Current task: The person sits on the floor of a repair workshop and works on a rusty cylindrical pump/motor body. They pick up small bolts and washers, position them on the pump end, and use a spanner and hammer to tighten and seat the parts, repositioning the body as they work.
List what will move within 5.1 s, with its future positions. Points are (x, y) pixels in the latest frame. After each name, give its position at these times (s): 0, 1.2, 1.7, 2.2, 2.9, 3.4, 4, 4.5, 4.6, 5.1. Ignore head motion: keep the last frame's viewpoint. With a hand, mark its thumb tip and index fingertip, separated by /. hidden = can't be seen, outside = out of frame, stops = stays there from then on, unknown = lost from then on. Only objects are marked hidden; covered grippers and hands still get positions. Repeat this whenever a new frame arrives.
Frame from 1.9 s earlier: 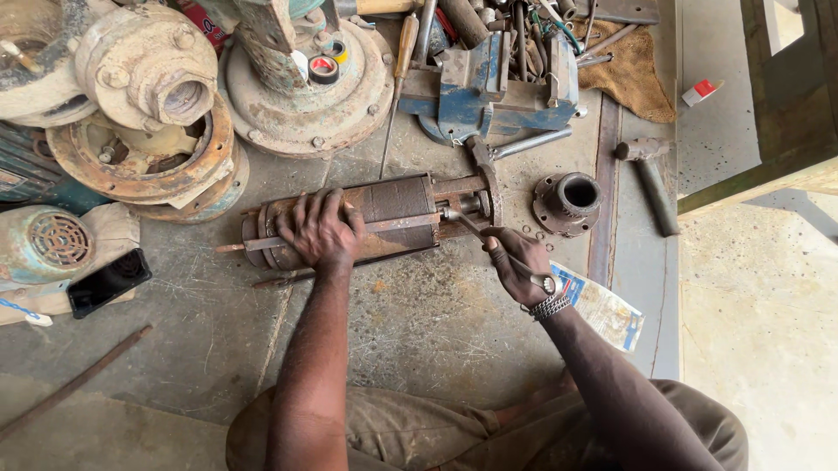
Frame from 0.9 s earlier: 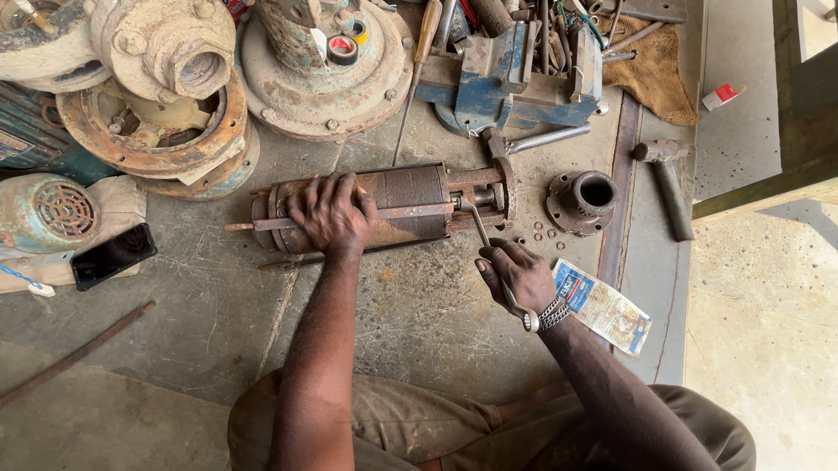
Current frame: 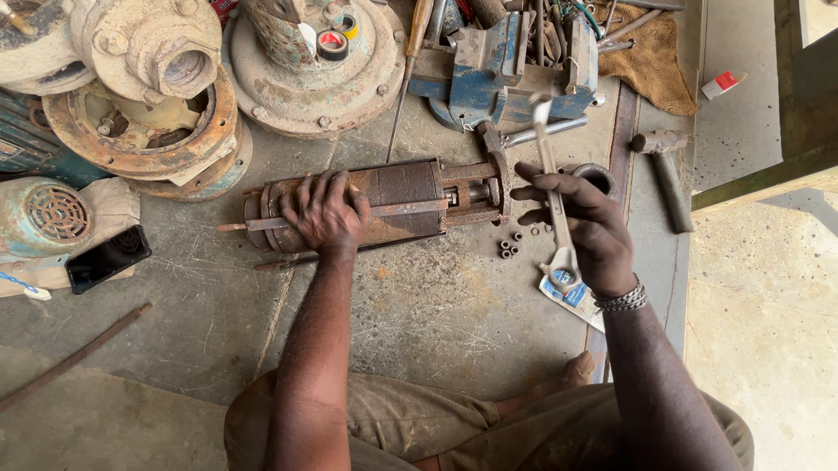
silver double-ended ring spanner: (553, 191) (513, 232) (501, 248) (486, 262) (490, 261) (478, 126) (504, 253) (486, 267) (485, 267) (475, 266)
right hand: (557, 229)/(540, 181) (488, 224)/(501, 219) (485, 238)/(482, 220) (462, 259)/(471, 243) (466, 254)/(475, 242) (464, 139)/(478, 143) (488, 235)/(488, 233) (467, 265)/(475, 253) (467, 268)/(474, 254) (458, 272)/(465, 255)

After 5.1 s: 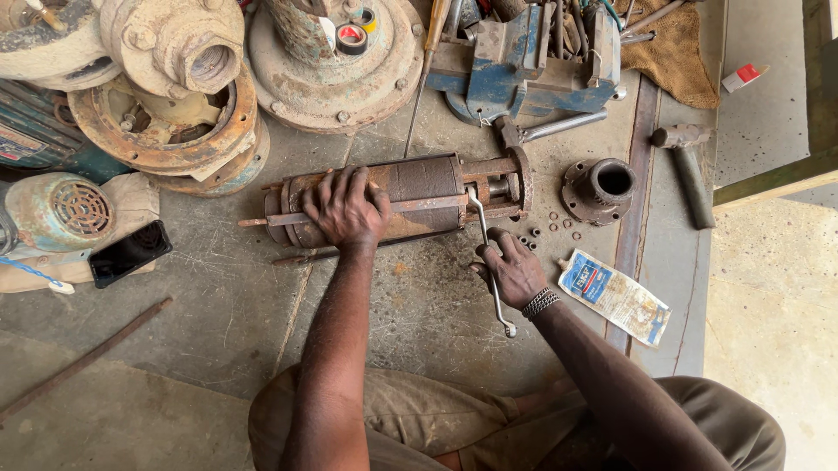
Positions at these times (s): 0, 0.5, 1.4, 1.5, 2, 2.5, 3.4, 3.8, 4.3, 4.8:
silver double-ended ring spanner: (491, 262) (514, 139) (515, 248) (509, 255) (511, 256) (495, 113) (506, 263) (507, 261) (528, 222) (499, 119)
right hand: (474, 267)/(481, 250) (479, 126)/(486, 145) (496, 219)/(495, 214) (489, 226)/(490, 222) (490, 223)/(490, 220) (474, 111)/(486, 147) (484, 251)/(490, 239) (481, 246)/(495, 242) (496, 186)/(502, 207) (478, 121)/(492, 152)

